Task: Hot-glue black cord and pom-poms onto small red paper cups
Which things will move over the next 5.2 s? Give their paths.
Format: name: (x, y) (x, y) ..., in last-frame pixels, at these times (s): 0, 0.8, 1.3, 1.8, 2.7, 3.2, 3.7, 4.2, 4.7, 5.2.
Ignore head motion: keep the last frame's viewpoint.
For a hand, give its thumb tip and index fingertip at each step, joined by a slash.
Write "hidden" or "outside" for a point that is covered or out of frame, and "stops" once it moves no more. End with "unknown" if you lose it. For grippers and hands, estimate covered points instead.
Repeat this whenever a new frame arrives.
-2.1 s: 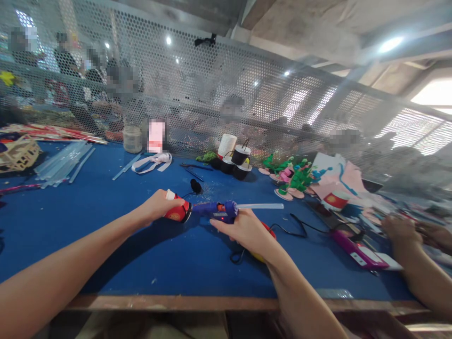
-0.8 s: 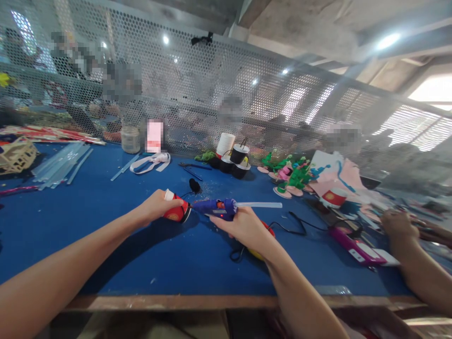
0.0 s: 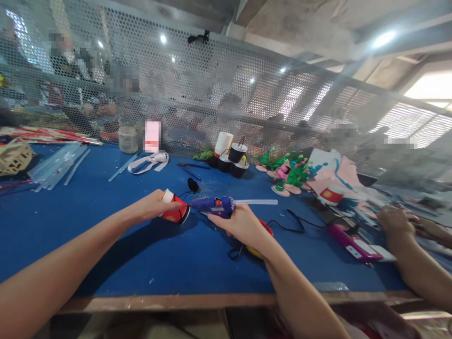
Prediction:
small red paper cup: (175, 208) (176, 208) (175, 209) (175, 208) (176, 209) (176, 208) (176, 208) (177, 202) (182, 201) (182, 202)
purple hot glue gun: (217, 205) (217, 207) (217, 207) (216, 212) (216, 204) (217, 206) (216, 212) (225, 197) (232, 184) (236, 190)
black cord: (185, 212) (185, 213) (185, 213) (185, 212) (186, 213) (186, 212) (185, 212) (187, 207) (194, 207) (194, 203)
right hand: (212, 215)/(221, 224) (211, 218)/(225, 229) (211, 218)/(222, 226) (211, 221)/(219, 230) (210, 213)/(221, 224) (211, 216)/(222, 227) (210, 222)/(221, 230) (216, 208)/(224, 215) (228, 186)/(234, 195) (196, 192)/(200, 195)

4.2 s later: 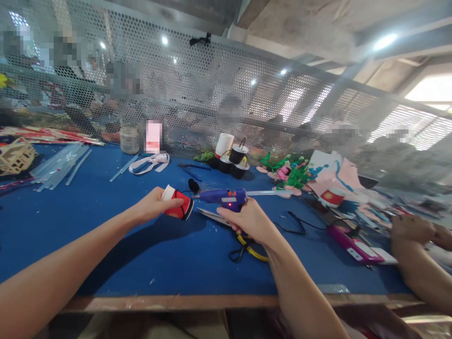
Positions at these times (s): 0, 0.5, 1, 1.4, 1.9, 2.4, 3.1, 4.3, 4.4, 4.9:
small red paper cup: (178, 202) (183, 202) (183, 202) (180, 202) (186, 208) (187, 209) (188, 209) (187, 209) (186, 206) (178, 199)
purple hot glue gun: (227, 198) (233, 185) (234, 191) (235, 198) stops
black cord: (189, 207) (195, 207) (195, 204) (189, 198) (200, 206) (202, 209) (203, 210) (203, 211) (202, 209) (193, 199)
left hand: (186, 202)/(174, 210) (189, 208)/(171, 214) (190, 209)/(174, 217) (193, 214)/(177, 222) (196, 209)/(186, 218) (194, 214)/(182, 222) (194, 216)/(180, 223) (194, 213)/(184, 221) (194, 209)/(188, 216) (187, 191)/(183, 199)
right hand: (217, 209)/(225, 215) (229, 187)/(235, 196) (197, 192)/(201, 195) (191, 204)/(192, 207) (202, 195)/(200, 191) (202, 195)/(200, 192) (201, 196)/(199, 193) (198, 198)/(196, 196) (200, 194)/(198, 193) (188, 207)/(196, 209)

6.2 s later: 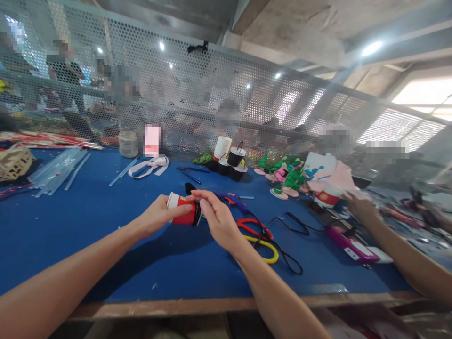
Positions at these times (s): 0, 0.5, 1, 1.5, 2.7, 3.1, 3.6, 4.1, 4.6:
purple hot glue gun: (233, 201) (233, 201) (232, 197) (232, 179) (219, 213) (219, 216) (219, 216) (221, 212) (220, 211)
black cord: (196, 210) (195, 216) (194, 217) hidden (186, 216) stops
left hand: (193, 207)/(191, 210) (194, 207)/(187, 216) (193, 208)/(185, 217) unknown
right hand: (201, 201)/(192, 194) (198, 205)/(187, 199) (238, 197)/(238, 197) (230, 193)/(231, 192) (214, 224)/(222, 234) (215, 225)/(224, 236) (215, 225)/(223, 236) (217, 223)/(224, 233) (217, 222)/(225, 232)

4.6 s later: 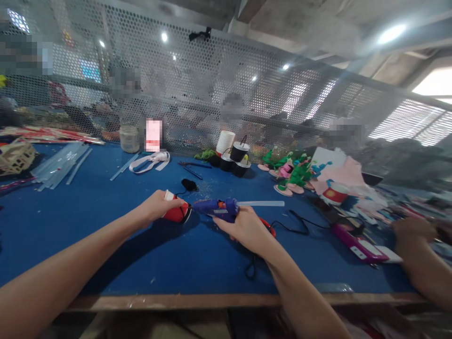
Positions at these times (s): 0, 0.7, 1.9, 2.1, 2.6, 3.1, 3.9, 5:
small red paper cup: (177, 209) (178, 209) (178, 209) (178, 208) (177, 208) (177, 208) (179, 209) (188, 208)
purple hot glue gun: (220, 207) (221, 206) (221, 206) (221, 206) (221, 210) (220, 212) (218, 203) (223, 193)
black cord: (187, 212) (187, 213) (188, 213) (187, 213) (187, 212) (187, 212) (189, 213) (203, 215)
left hand: (188, 201)/(181, 209) (189, 203)/(181, 210) (189, 204)/(180, 211) (189, 204)/(180, 211) (188, 202)/(184, 208) (188, 202)/(184, 208) (190, 204)/(180, 211) (195, 213)/(176, 221)
right hand: (217, 218)/(225, 228) (216, 215)/(226, 225) (215, 215)/(226, 227) (216, 216)/(226, 227) (216, 219)/(228, 231) (216, 222)/(229, 235) (212, 211)/(227, 226) (226, 189)/(229, 198)

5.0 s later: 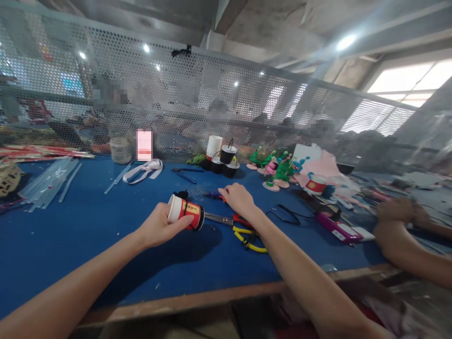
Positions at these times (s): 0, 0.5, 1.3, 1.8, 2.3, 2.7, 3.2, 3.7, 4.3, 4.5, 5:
purple hot glue gun: (218, 196) (234, 200) stops
black cord: (201, 218) (200, 224) (203, 206) (204, 206) (204, 214) (203, 216) (201, 217) (198, 207) (191, 207) (193, 211) (192, 213)
left hand: (193, 217)/(176, 227) (197, 225)/(186, 236) (195, 213)/(192, 220) (196, 219)/(185, 229) (196, 224)/(183, 232) (196, 225)/(181, 231) (194, 217)/(188, 224) (191, 210)/(189, 215) (186, 198)/(184, 208) (189, 205)/(186, 214) (189, 205)/(185, 212)
right hand: (220, 191)/(223, 200) (187, 206)/(188, 207) (206, 191)/(206, 188) (206, 191)/(206, 189) (200, 197)/(200, 195) (198, 201)/(197, 198) (195, 203)/(195, 201) (199, 194)/(200, 207) (197, 199)/(197, 208) (199, 197)/(191, 194) (213, 184)/(207, 183)

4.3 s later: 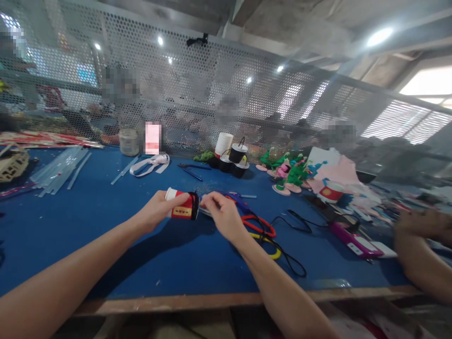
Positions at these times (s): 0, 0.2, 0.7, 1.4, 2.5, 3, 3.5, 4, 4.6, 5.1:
purple hot glue gun: (237, 200) (237, 200) (237, 200) (232, 180) (219, 215) (219, 217) (219, 215) (221, 213) stops
black cord: (196, 204) (198, 208) (196, 210) (191, 212) (186, 213) stops
left hand: (191, 195)/(188, 205) (194, 202)/(190, 211) (193, 202)/(189, 208) (189, 204)/(181, 212) (186, 202)/(174, 210) (185, 201)/(174, 210) (186, 202)/(174, 209) (186, 202)/(173, 210) (187, 202)/(173, 211) (188, 205)/(174, 212)
right hand: (203, 197)/(202, 205) (205, 194)/(197, 190) (221, 182)/(214, 180) (230, 191)/(232, 189) (212, 224)/(216, 231) (213, 223)/(218, 230) (213, 221)/(220, 229) (214, 219)/(221, 227) (215, 222)/(223, 231) (215, 220)/(228, 228)

